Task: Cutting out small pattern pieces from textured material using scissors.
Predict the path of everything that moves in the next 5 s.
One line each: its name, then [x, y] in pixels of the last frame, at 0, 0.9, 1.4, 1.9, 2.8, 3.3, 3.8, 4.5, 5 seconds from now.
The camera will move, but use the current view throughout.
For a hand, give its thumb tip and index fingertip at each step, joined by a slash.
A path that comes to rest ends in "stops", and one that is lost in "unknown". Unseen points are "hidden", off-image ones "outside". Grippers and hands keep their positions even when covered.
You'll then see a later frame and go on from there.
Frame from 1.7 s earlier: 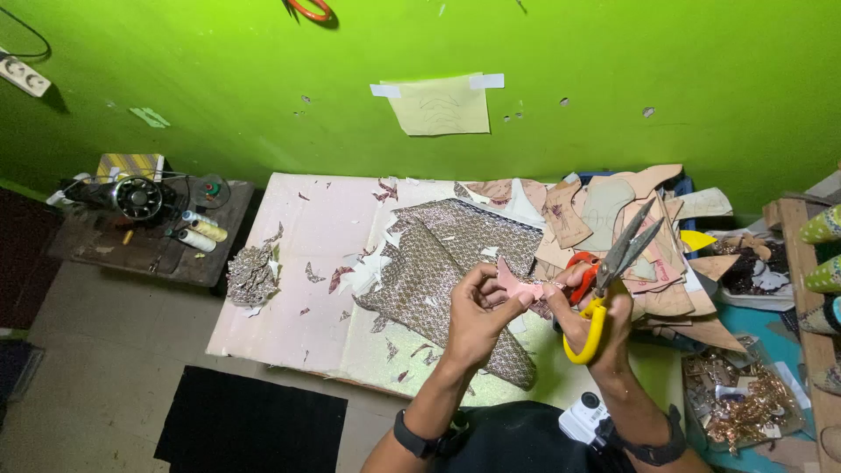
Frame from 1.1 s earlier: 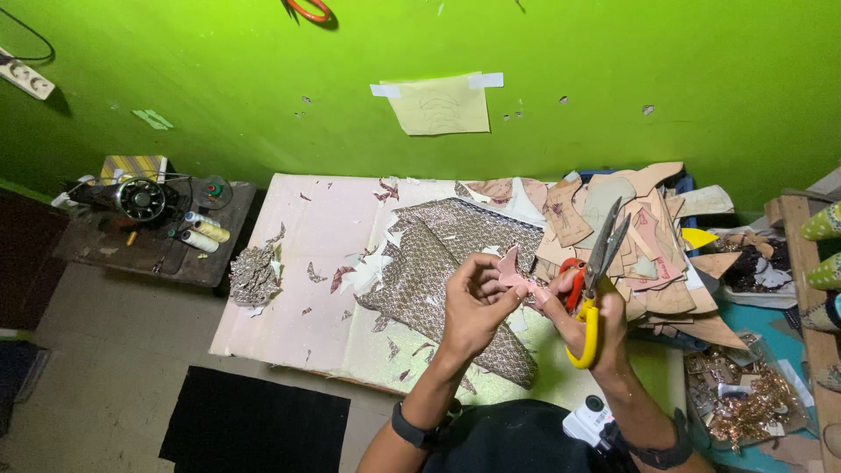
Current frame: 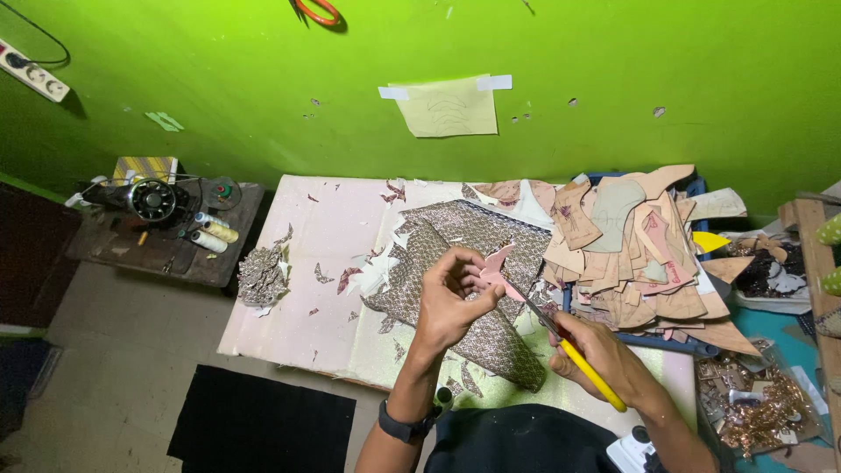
scissors with red and yellow handles: [555, 330] [559, 334] [554, 329] [554, 331] [552, 326] [575, 305] [590, 285] [572, 310] [572, 345]
small pink pattern template: [495, 272] [494, 275] [501, 280] [507, 286] [507, 283] [500, 287] [529, 317] [507, 294] [493, 282]
left hand: [500, 290]/[488, 269] [498, 293]/[484, 270] [505, 298]/[484, 258] [511, 304]/[485, 256] [512, 304]/[485, 254] [504, 306]/[484, 263] [528, 338]/[528, 301] [497, 291]/[499, 282] [482, 279]/[481, 273]
right hand: [537, 359]/[557, 342] [552, 371]/[571, 349] [552, 373]/[567, 346] [555, 377]/[560, 341] [549, 370]/[565, 338] [556, 331]/[569, 320] [547, 305]/[566, 300] [552, 334]/[568, 328] [564, 370]/[579, 355]

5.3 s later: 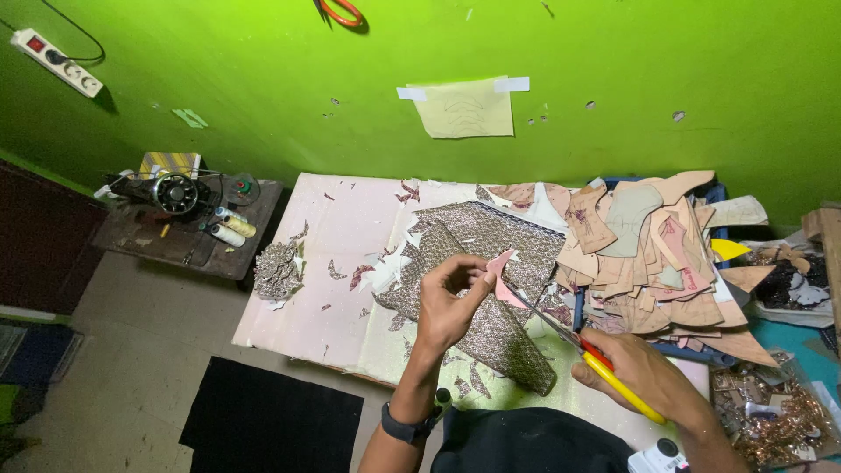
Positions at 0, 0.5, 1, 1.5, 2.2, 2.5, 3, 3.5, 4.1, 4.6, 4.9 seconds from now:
scissors with red and yellow handles: [578, 346] [569, 339] [557, 327] [551, 323] [543, 320] [537, 317] [528, 318] [518, 322] [516, 333] stops
small pink pattern template: [502, 280] [512, 284] [517, 285] [516, 290] [518, 294] [514, 292] [504, 296] [498, 304] [482, 304] [486, 308] [479, 304]
left hand: [491, 276]/[489, 267] [502, 282]/[499, 275] [507, 288]/[500, 271] [507, 288]/[502, 276] [507, 291]/[501, 271] [502, 290]/[495, 269] [494, 295]/[487, 270] [489, 305]/[483, 281] [473, 305]/[465, 282] [479, 309]/[470, 286] [470, 308]/[464, 285]
right hand: [568, 371]/[579, 348] [553, 365]/[577, 343] [537, 352]/[571, 335] [535, 353]/[562, 336] [526, 346]/[541, 316] [521, 344]/[540, 320] [516, 348]/[520, 320] [518, 357]/[510, 339] [513, 372]/[505, 344] [498, 360]/[509, 346] [503, 337]/[507, 350]

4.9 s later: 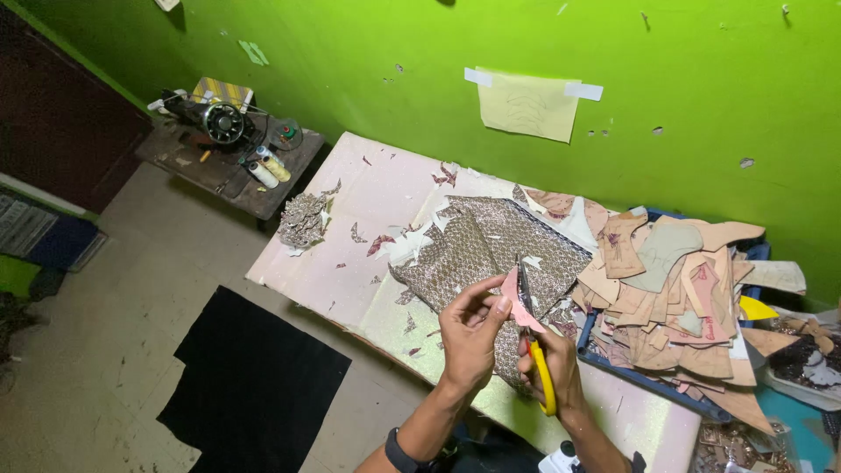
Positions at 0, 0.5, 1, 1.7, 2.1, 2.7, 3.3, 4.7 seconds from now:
scissors with red and yellow handles: [531, 334] [537, 329] [509, 357] [503, 350] stops
small pink pattern template: [515, 301] [470, 313] [367, 342] [232, 398] [183, 393] hidden hidden hidden
small glittery cut-out piece: hidden hidden hidden [217, 396] [127, 429] [143, 384] [178, 290] [266, 194]
left hand: [506, 302]/[503, 278] [463, 316]/[456, 289] [360, 349]/[357, 341] [218, 405]/[215, 403] [120, 434]/[126, 434] [117, 391]/[119, 390] [162, 289]/[166, 290] [263, 199]/[264, 197]
right hand: [523, 339]/[521, 353] [512, 337]/[527, 352] [495, 374]/[517, 360] [249, 404]/[258, 390] [193, 393]/[198, 395] [177, 377]/[182, 372] [187, 287]/[194, 288] [266, 189]/[280, 195]

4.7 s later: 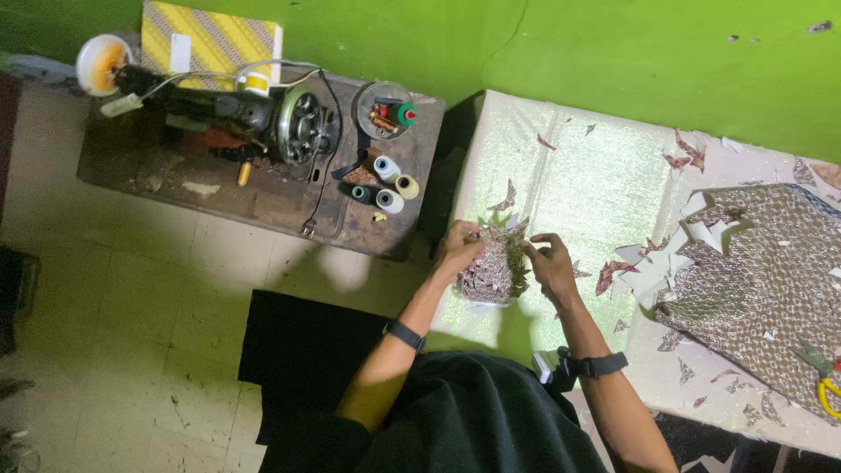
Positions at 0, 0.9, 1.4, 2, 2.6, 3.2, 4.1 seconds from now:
scissors with red and yellow handles: [824, 368] [824, 368] [824, 368] [824, 368] [824, 368] [824, 368] outside
small pink pattern template: hidden [561, 285] [602, 411] outside outside outside outside
left hand: [486, 242]/[477, 233] [530, 318]/[529, 319] [591, 404]/[591, 401] outside outside outside outside
right hand: [523, 243]/[534, 242] [556, 283]/[557, 278] [623, 408]/[610, 404] outside outside outside outside

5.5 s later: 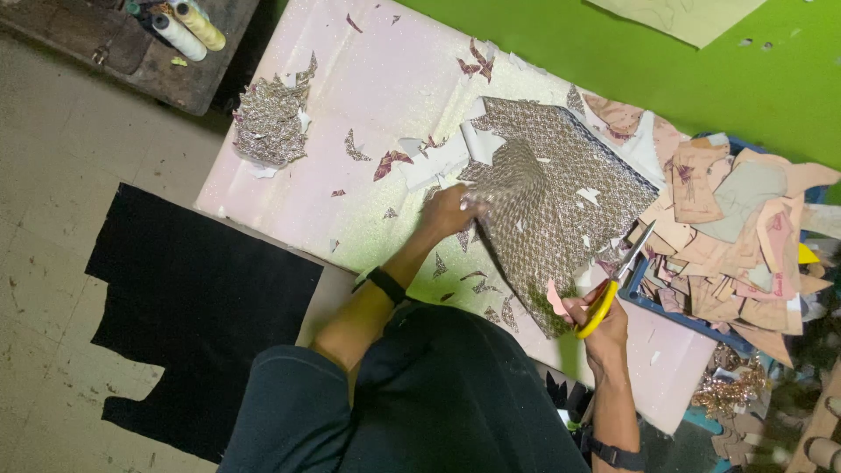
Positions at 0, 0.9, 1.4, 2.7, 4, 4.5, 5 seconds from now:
scissors with red and yellow handles: [615, 281] [628, 236] [675, 184] [635, 225] [647, 239] [643, 255] [656, 261]
small pink pattern template: [556, 300] [572, 263] [607, 216] [590, 244] [589, 257] [575, 291] [607, 273]
glittery textured fabric sheet: [552, 197] [586, 190] [583, 184] [566, 181] [557, 197] [561, 190] [573, 176]
left hand: [487, 209]/[472, 195] [559, 124]/[565, 112] [548, 206]/[526, 203] [571, 230]/[574, 233] [542, 187]/[565, 195] [542, 160]/[560, 165] [616, 174]/[632, 182]
right hand: [568, 304]/[584, 299] [596, 267]/[608, 256] [624, 213]/[641, 211] [607, 259]/[627, 246] [607, 270]/[624, 256] [595, 300]/[622, 275] [628, 284]/[658, 276]

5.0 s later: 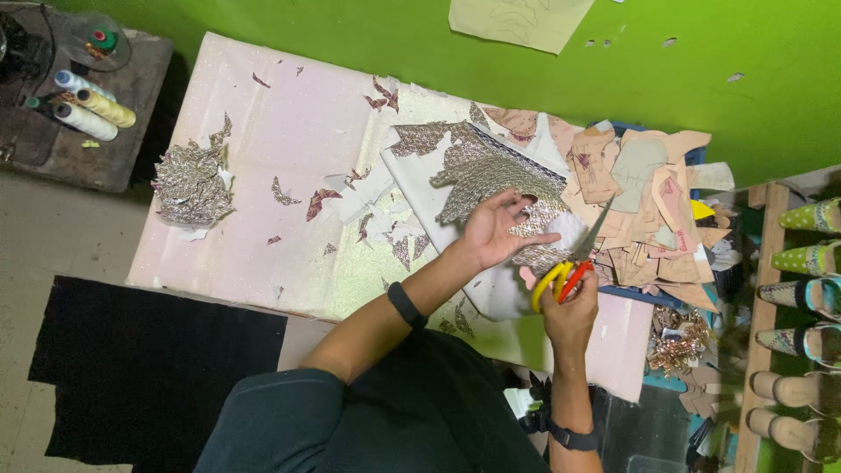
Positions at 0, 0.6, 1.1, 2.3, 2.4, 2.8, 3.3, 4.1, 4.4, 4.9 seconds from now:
scissors with red and yellow handles: [576, 259] [662, 265] [640, 269] [548, 226] [547, 227] [545, 229] [542, 231] [530, 240] [558, 249] [579, 227]
small pink pattern template: [527, 277] [584, 263] hidden [496, 249] [496, 249] [497, 252] [497, 251] [493, 251] [489, 242] [509, 209]
glittery textured fabric sheet: [497, 197] [502, 209] [495, 207] [480, 201] [481, 203] [479, 204] [476, 202] [477, 200] [484, 203] [458, 193]
left hand: [511, 189]/[526, 193] [437, 194]/[460, 201] [464, 223]/[471, 204] [503, 288]/[514, 277] [499, 289]/[498, 268] [486, 250]/[485, 272] [490, 268]/[483, 229] [490, 256]/[494, 254] [477, 239]/[483, 233] [496, 214]/[501, 209]
right hand: [547, 284]/[569, 270] [603, 270]/[631, 262] [618, 307]/[651, 294] [519, 263]/[537, 245] [519, 263]/[537, 247] [519, 263]/[538, 248] [520, 263]/[537, 248] [516, 263]/[532, 255] [534, 266]/[548, 262] [589, 250]/[539, 251]

